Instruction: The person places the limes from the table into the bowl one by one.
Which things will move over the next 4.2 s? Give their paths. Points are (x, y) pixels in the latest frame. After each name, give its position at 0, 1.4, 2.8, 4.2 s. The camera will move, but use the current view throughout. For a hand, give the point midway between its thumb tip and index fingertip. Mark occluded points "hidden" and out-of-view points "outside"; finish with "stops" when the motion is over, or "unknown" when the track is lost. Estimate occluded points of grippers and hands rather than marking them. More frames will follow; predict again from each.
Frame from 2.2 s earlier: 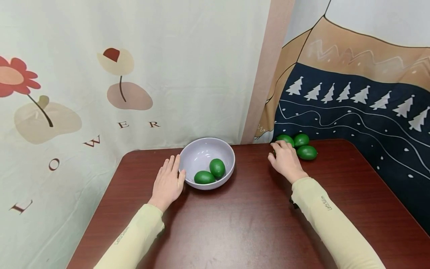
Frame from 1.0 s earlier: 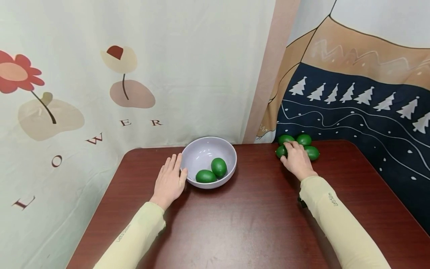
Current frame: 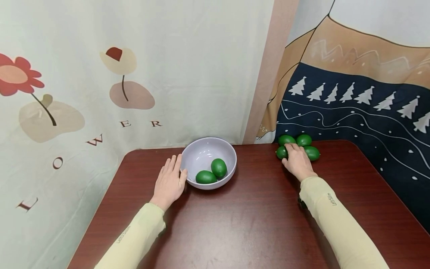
green lime: (282, 152) (280, 153) (259, 148) (239, 148)
right hand: (280, 151) (277, 151) (253, 148) (234, 148)

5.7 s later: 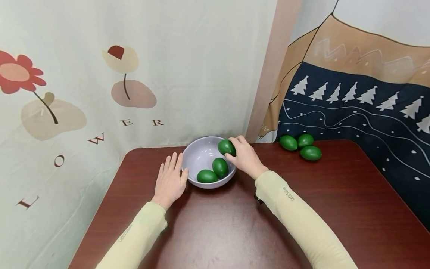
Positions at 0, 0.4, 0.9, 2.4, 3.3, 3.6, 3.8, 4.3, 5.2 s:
green lime: (227, 148) (225, 149) (221, 150) (217, 150) (217, 153) (218, 154) (218, 154) (221, 156) (221, 156)
right hand: (221, 147) (219, 148) (216, 148) (212, 152) (212, 154) (213, 155) (214, 155) (216, 153) (230, 146)

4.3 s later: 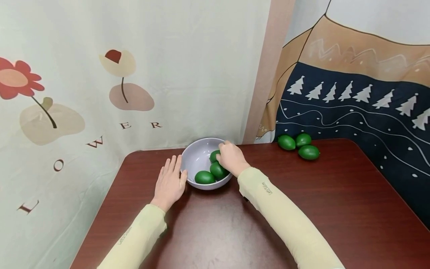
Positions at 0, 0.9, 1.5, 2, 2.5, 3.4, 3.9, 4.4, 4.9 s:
right hand: (214, 154) (228, 146) (254, 142) (276, 140) (292, 142) (303, 149) stops

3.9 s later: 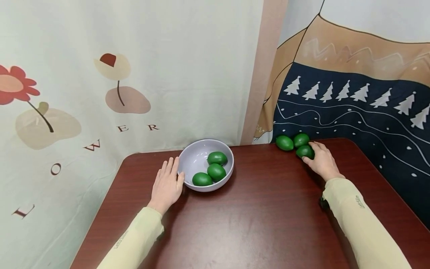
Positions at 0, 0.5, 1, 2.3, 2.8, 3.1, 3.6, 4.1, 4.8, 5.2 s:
green lime: (306, 152) (305, 152) (305, 153) (299, 151) (294, 151) (289, 152) (282, 150) (276, 149) (265, 148) (258, 148)
right hand: (302, 150) (302, 151) (302, 152) (295, 151) (290, 151) (286, 152) (278, 150) (272, 148) (260, 147) (252, 147)

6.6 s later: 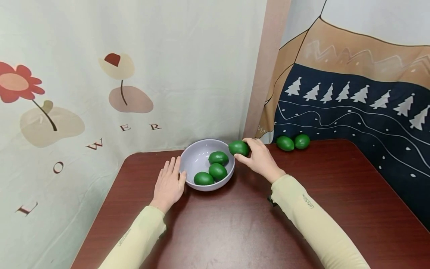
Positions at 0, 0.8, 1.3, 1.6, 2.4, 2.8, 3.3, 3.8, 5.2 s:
green lime: (239, 149) (227, 151) (220, 153) (214, 156) (204, 159) (200, 160) (195, 162) (193, 164) (194, 168)
right hand: (233, 149) (220, 153) (213, 154) (207, 158) (198, 160) (193, 161) (189, 163) stops

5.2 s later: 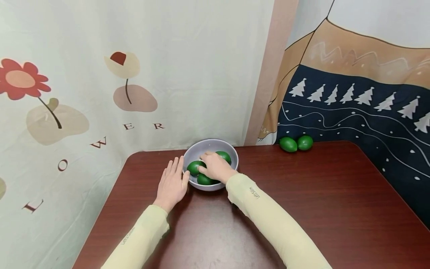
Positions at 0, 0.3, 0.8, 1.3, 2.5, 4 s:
right hand: (193, 163) (196, 161) (204, 155) (213, 149) (243, 143) (276, 143)

